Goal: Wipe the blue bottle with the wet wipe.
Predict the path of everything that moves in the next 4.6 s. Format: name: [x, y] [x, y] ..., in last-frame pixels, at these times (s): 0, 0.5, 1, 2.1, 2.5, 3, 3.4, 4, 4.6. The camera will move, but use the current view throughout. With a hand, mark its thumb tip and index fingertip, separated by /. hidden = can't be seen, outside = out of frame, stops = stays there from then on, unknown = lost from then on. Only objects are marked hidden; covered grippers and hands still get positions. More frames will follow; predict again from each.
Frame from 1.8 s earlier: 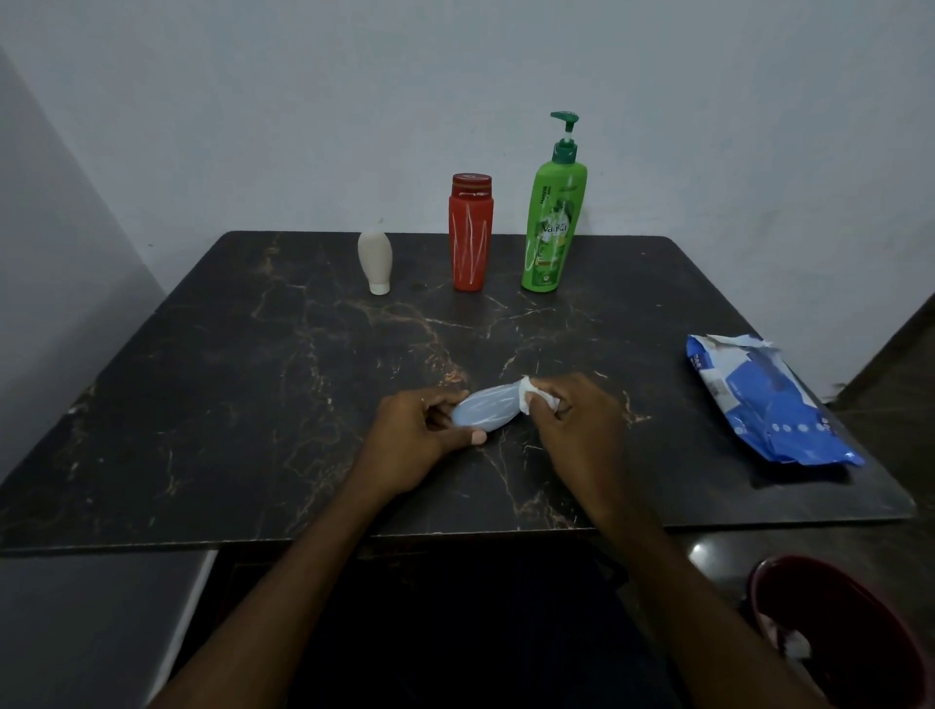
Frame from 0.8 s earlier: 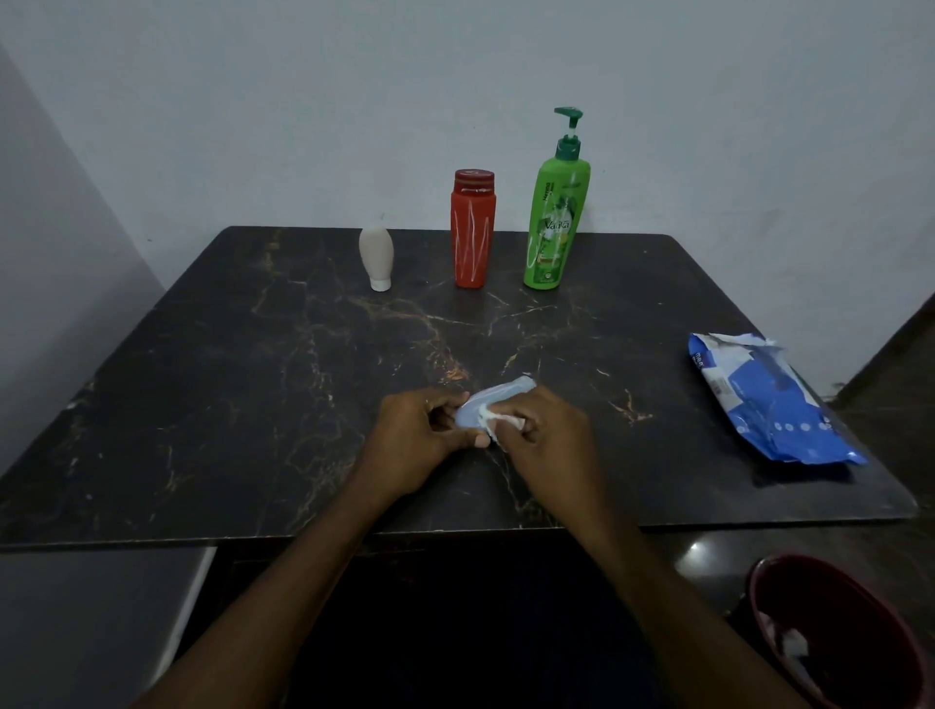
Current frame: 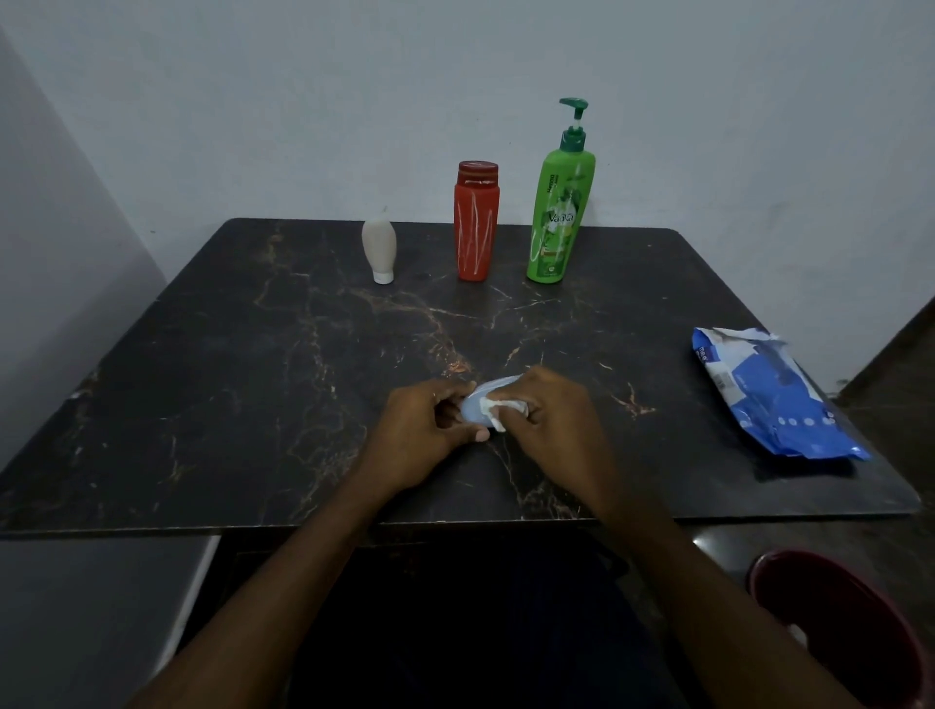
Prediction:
small blue bottle: [489, 398] [483, 396] [489, 398] [495, 401] [493, 401] [492, 403] [468, 412] [492, 400] [496, 397]
white wet wipe: [501, 411] [492, 419] [510, 414] [540, 388] [528, 391] [527, 389] [486, 411] [526, 406] [539, 405]
left hand: [487, 435]/[475, 386] [482, 430]/[483, 384] [479, 432]/[475, 382] [483, 428]/[477, 397] [480, 430]/[476, 401] [479, 429]/[474, 403] [474, 425]/[468, 409] [464, 424]/[471, 407] [457, 423]/[472, 405]
right hand: [498, 406]/[491, 394] [486, 416]/[481, 411] [505, 411]/[500, 407] [538, 381]/[536, 372] [525, 384]/[524, 378] [527, 381]/[522, 369] [481, 408]/[472, 404] [519, 399]/[515, 397] [534, 396]/[534, 393]

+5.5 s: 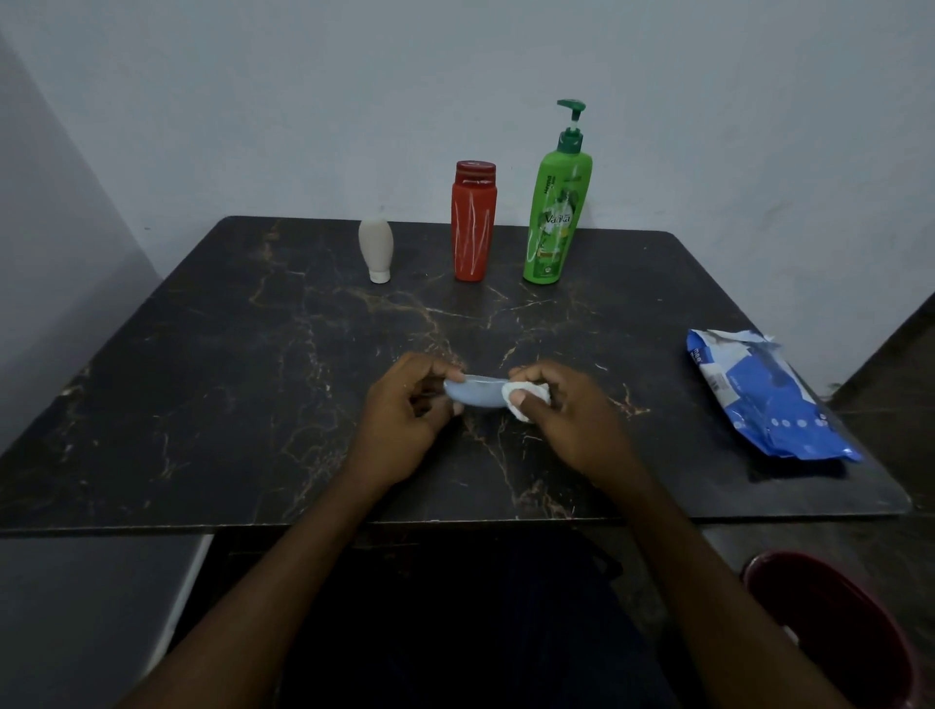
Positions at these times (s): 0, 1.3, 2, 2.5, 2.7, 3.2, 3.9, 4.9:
white wet wipe: [524, 396] [521, 377] [466, 396] [481, 401] [523, 383] [521, 374] [522, 375] [528, 377]
left hand: [453, 405]/[457, 377] [473, 430]/[472, 380] [458, 420]/[454, 389] [463, 416]/[456, 388] [460, 410]/[454, 383] [453, 390]/[453, 381] [451, 389]/[455, 388] [448, 412]/[447, 374]
right hand: [513, 391]/[513, 389] [518, 375]/[509, 365] [465, 397]/[459, 388] [483, 404]/[479, 395] [527, 380]/[526, 374] [523, 373]/[524, 361] [527, 365]/[522, 356] [533, 381]/[528, 365]

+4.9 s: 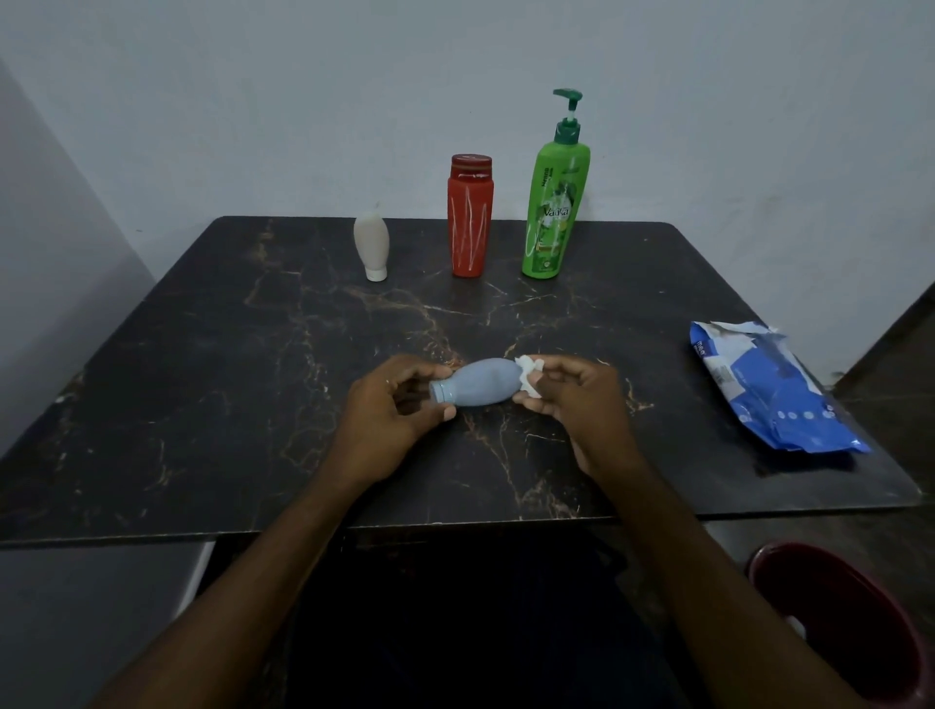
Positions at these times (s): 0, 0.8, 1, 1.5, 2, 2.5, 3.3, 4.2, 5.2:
small blue bottle: [481, 382] [482, 388] [481, 389] [466, 398] [456, 373] [452, 380] [458, 393] [468, 393] [469, 391]
white wet wipe: [529, 374] [523, 370] [518, 369] [491, 394] [525, 378] [499, 383] [497, 377] [502, 381] [514, 393]
left hand: [448, 412]/[447, 373] [447, 416]/[461, 386] [448, 416]/[462, 384] [450, 383]/[436, 333] [473, 377]/[466, 330] [475, 377]/[478, 360] [478, 406]/[479, 370] [494, 398]/[476, 368] [473, 405]/[469, 378]
right hand: [534, 379]/[528, 362] [531, 369]/[523, 356] [525, 368]/[515, 354] [488, 393]/[486, 391] [525, 379]/[524, 356] [498, 388]/[489, 373] [499, 385]/[489, 371] [505, 388]/[501, 376] [512, 389]/[513, 391]

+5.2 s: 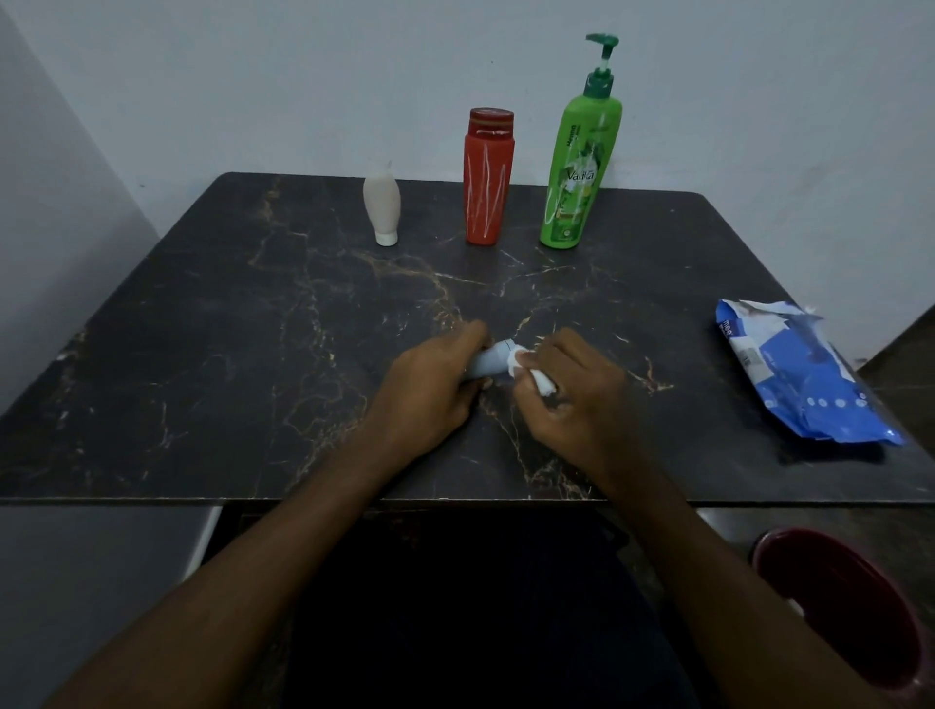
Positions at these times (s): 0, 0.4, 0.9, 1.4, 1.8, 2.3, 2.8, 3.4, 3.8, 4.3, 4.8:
small blue bottle: [481, 364] [482, 359] [480, 360] [463, 351] [462, 355] [465, 358] [466, 359] [467, 357] [476, 356] [462, 328] [432, 182]
white wet wipe: [529, 368] [527, 362] [514, 332] [542, 309] [519, 351] [520, 359] [525, 353] [519, 360] [535, 338] [515, 310] [496, 257]
left hand: [484, 379]/[482, 351] [466, 382]/[482, 342] [483, 369]/[470, 362] [466, 365]/[460, 361] [473, 372]/[471, 359] [471, 371]/[468, 367] [471, 374]/[465, 369] [472, 371]/[468, 367] [483, 371]/[471, 360] [469, 335]/[467, 310] [414, 177]/[441, 157]
right hand: [527, 364]/[528, 366] [528, 365]/[525, 356] [522, 337]/[503, 331] [555, 312]/[549, 294] [518, 349]/[513, 338] [514, 350]/[514, 347] [514, 352]/[514, 346] [519, 351]/[510, 343] [547, 337]/[536, 311] [514, 317]/[507, 295] [493, 261]/[489, 246]

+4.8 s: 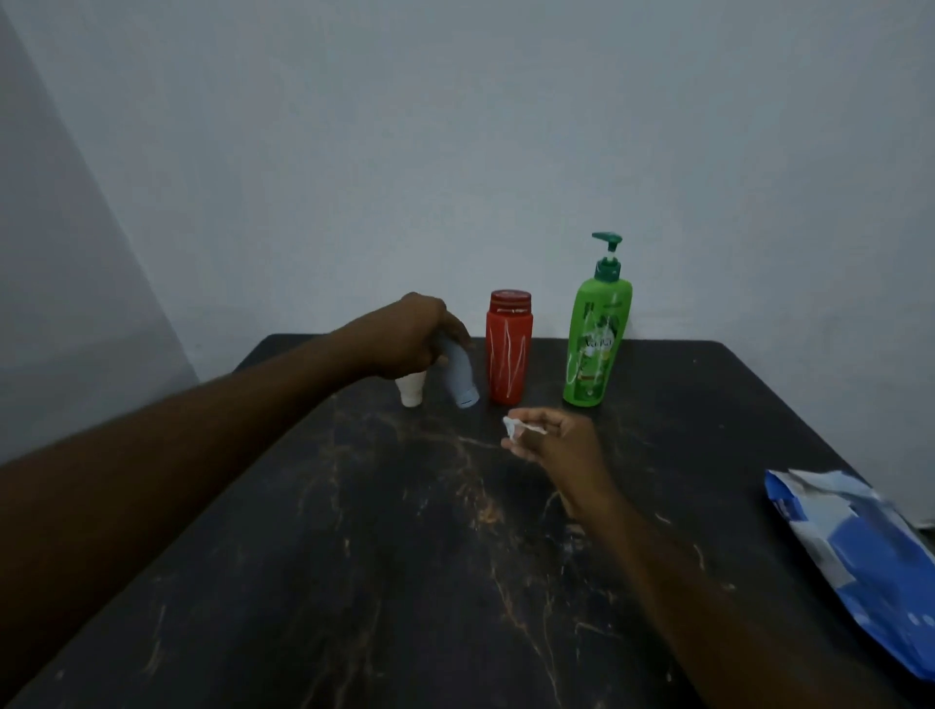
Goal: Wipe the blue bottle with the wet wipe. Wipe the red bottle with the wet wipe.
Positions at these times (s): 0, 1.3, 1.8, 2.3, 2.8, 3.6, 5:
white wet wipe: [519, 427] [523, 428] [522, 429] [585, 429] [642, 564] [578, 578] [554, 598]
red bottle: [508, 348] [508, 348] [510, 345] [503, 372] [534, 556] [544, 563] [546, 570]
left hand: [439, 356]/[463, 336] [457, 363]/[463, 342] [521, 313]/[526, 285] [490, 324]/[474, 317] [467, 535]/[456, 523] [499, 621]/[483, 533] [495, 628]/[484, 548]
right hand: [516, 431]/[512, 415] [516, 429]/[508, 416] [517, 430]/[509, 419] [582, 431]/[577, 415] [635, 564]/[640, 544] [580, 573]/[576, 566] [557, 591]/[550, 591]

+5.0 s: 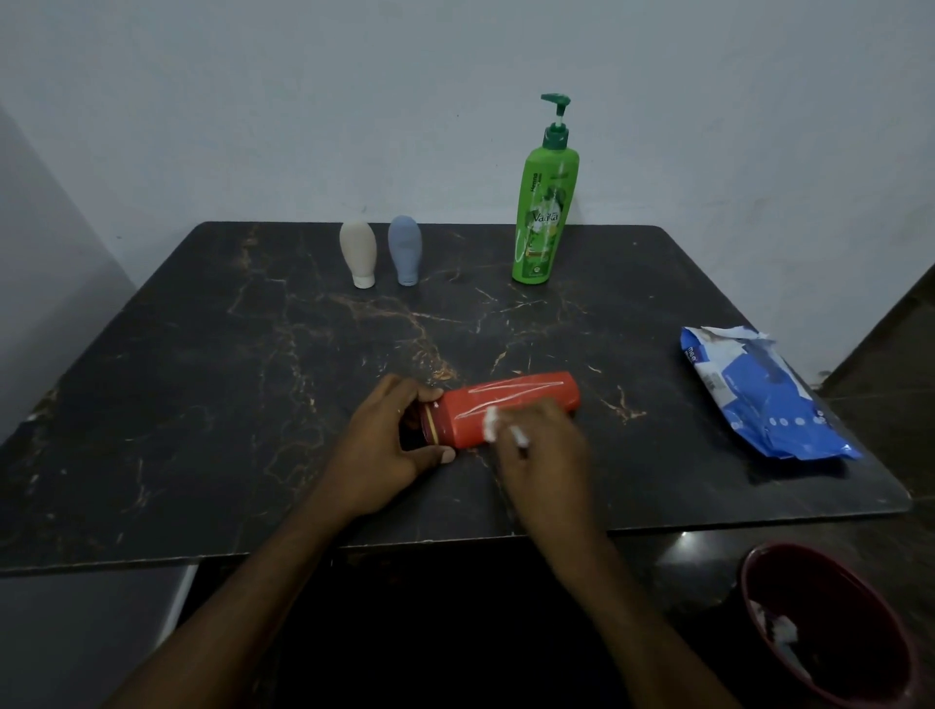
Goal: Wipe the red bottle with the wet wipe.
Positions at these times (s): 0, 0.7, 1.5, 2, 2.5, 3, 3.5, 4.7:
white wet wipe: [500, 427] [544, 403] [523, 397] [549, 394] [513, 407] [542, 391] [474, 411] [466, 413]
left hand: [450, 455]/[439, 395] [451, 454]/[441, 392] [459, 450]/[447, 387] [459, 450]/[449, 387] [461, 452]/[449, 389] [459, 452]/[443, 388] [458, 455]/[447, 398] [455, 456]/[447, 413]
right hand: [502, 421]/[496, 423] [539, 400]/[535, 391] [523, 392]/[519, 387] [548, 389]/[546, 387] [517, 403]/[509, 396] [537, 390]/[535, 380] [478, 412]/[472, 401] [470, 412]/[462, 401]

